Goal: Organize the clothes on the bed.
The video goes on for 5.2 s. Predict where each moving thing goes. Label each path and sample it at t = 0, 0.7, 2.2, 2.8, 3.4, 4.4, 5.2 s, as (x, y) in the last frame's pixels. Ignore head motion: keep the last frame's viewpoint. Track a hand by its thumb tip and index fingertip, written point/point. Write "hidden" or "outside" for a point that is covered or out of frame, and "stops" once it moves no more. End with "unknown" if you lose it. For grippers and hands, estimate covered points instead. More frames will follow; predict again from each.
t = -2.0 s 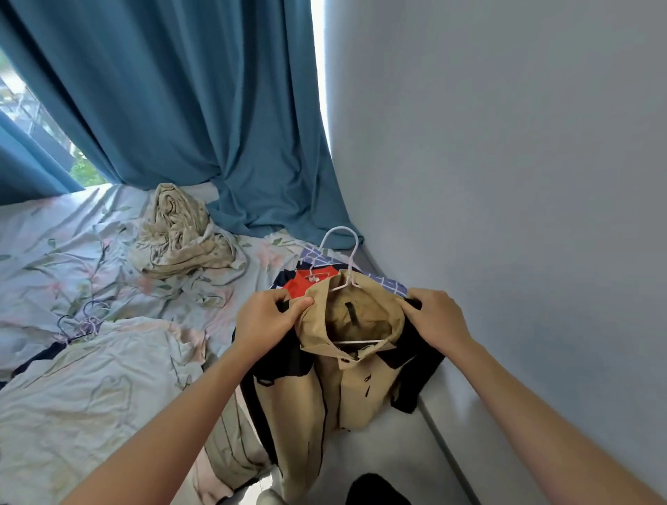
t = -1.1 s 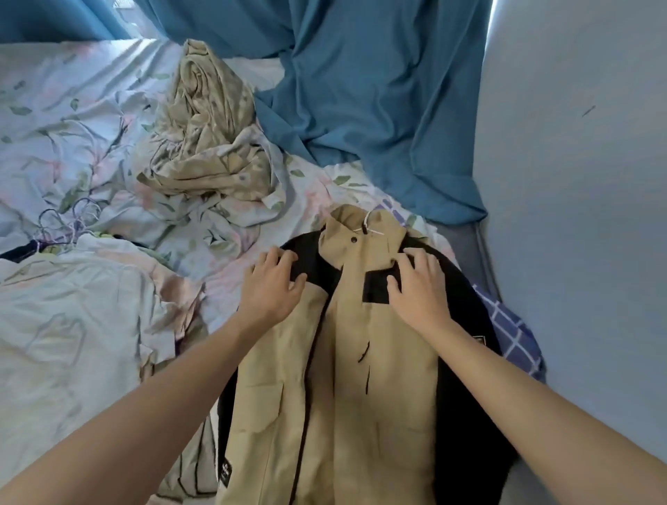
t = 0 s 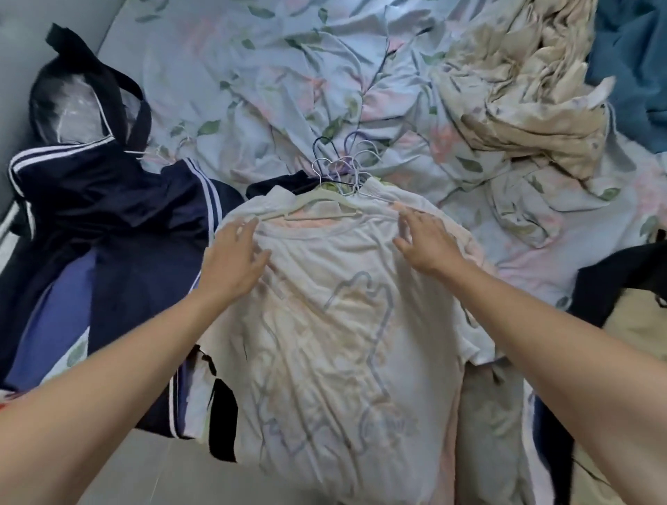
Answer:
white printed T-shirt: (339, 344) (331, 351) hidden hidden hidden hidden outside
left hand: (267, 249)/(254, 221) (294, 251)/(275, 229) unknown
right hand: (393, 238)/(400, 211) (387, 235)/(404, 243) unknown

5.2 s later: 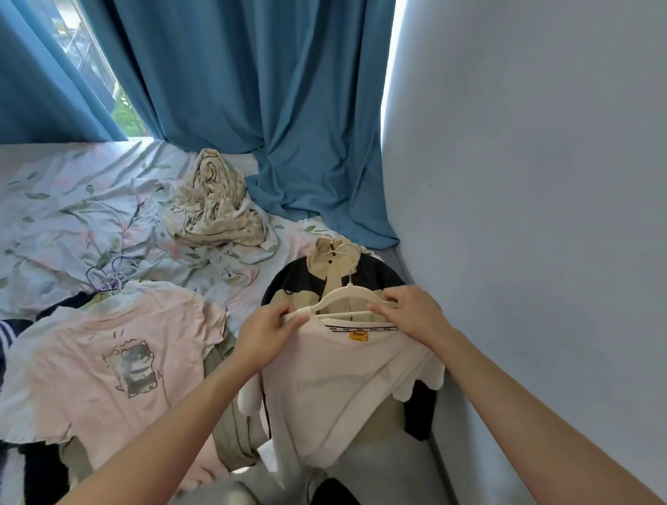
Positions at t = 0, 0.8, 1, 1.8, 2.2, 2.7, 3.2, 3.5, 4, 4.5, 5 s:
white printed T-shirt: (339, 385) (323, 341) (252, 347) stops
pink T-shirt with cartoon dogs: (130, 375) (130, 375) (130, 375) (130, 375) (139, 374) (145, 396) (247, 494) outside (316, 425) (333, 359) (329, 367)
left hand: (305, 313)/(290, 327) (275, 307)/(272, 293) (244, 317)/(239, 306) (82, 333)/(74, 325) (76, 320)/(69, 319) (79, 344)/(73, 359) (157, 496)/outside outside (240, 396)/(244, 399) (281, 267)/(288, 265) (277, 291)/(279, 274)
right hand: (367, 303)/(384, 316) (320, 294)/(320, 283) (285, 305)/(284, 293) (162, 305)/(166, 295) (155, 293)/(167, 295) (182, 324)/(194, 330) (320, 469)/(336, 486) (407, 480)/(423, 491) (384, 366)/(394, 376) (391, 253)/(398, 265) (337, 279)/(340, 265)

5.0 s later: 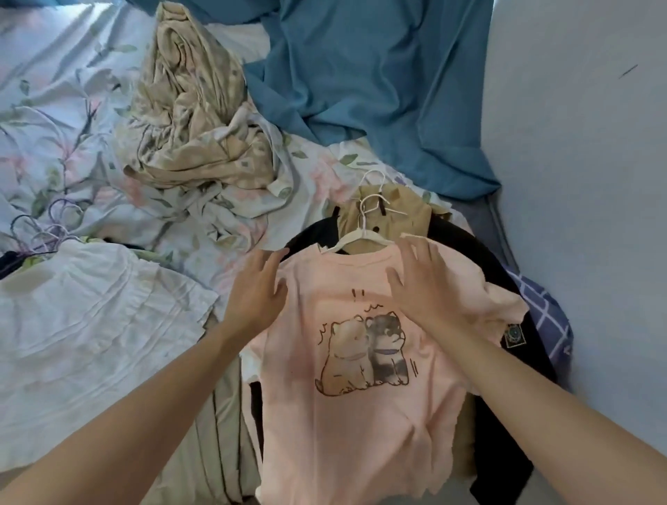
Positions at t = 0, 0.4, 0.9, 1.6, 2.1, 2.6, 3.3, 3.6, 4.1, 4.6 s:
pink T-shirt with cartoon dogs: (365, 364) (345, 377) stops
white ruffled skirt: (89, 338) (89, 338) (89, 338) (73, 355) outside outside outside outside outside outside
khaki hooded jacket: (208, 437) (208, 437) (208, 437) (208, 437) (208, 437) (208, 437) (208, 437) (208, 437) (208, 437) (176, 382)
left hand: (280, 283)/(285, 252) (146, 335)/(139, 304) outside outside outside outside outside outside outside outside
right hand: (392, 270)/(399, 241) (237, 315)/(239, 290) (89, 281)/(91, 254) (62, 298)/(74, 265) outside outside outside outside (54, 313)/(69, 291) (111, 272)/(129, 260)

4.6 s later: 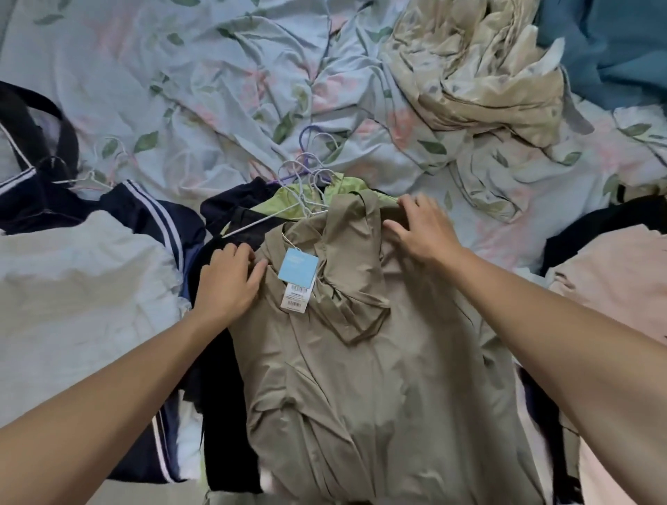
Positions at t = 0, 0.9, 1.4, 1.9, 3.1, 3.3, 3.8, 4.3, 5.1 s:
khaki hooded jacket: (370, 354) outside hidden hidden hidden hidden outside outside (644, 357)

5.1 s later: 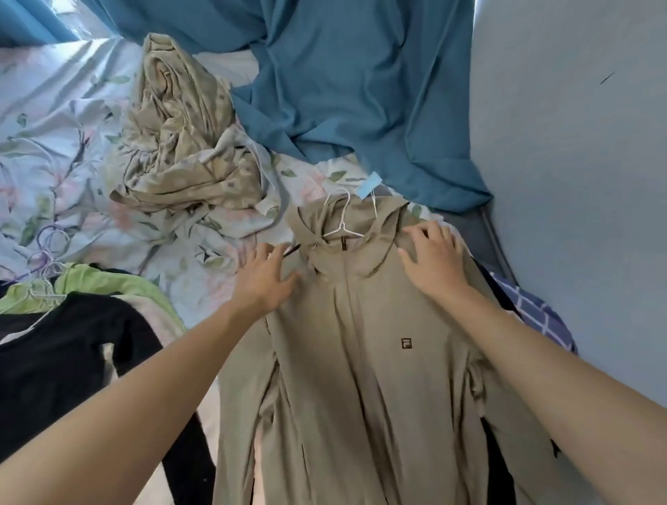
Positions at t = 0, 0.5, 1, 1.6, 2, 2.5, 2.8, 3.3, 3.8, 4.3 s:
khaki hooded jacket: (365, 364) (353, 243) stops
black long-sleeved top: (57, 364) (57, 364) (57, 364) (45, 428) (9, 464) outside outside (367, 434) (368, 380) (390, 330)
left hand: (299, 270)/(287, 245) (147, 352)/(137, 330) outside outside outside outside outside (261, 359)/(255, 378) (262, 307)/(265, 288) (42, 365)/(36, 342)
right hand: (401, 251)/(406, 236) (219, 320)/(224, 296) (70, 325)/(81, 297) (38, 330)/(55, 331) (30, 373)/(65, 377) outside unknown

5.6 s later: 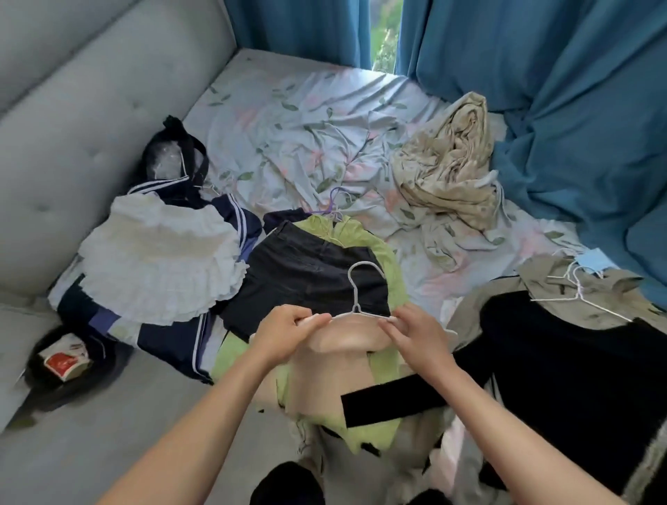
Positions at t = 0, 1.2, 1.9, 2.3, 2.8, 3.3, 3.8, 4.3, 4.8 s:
pale pink knit top: (333, 364) (203, 455) (334, 464) outside outside (557, 497) (529, 407) (538, 414) (538, 414)
left hand: (328, 316)/(292, 329) outside outside/(109, 498) outside outside outside (605, 319)/(621, 309) (454, 330)/(455, 309) (308, 272)/(302, 250)
right hand: (383, 321)/(402, 333) outside outside unknown

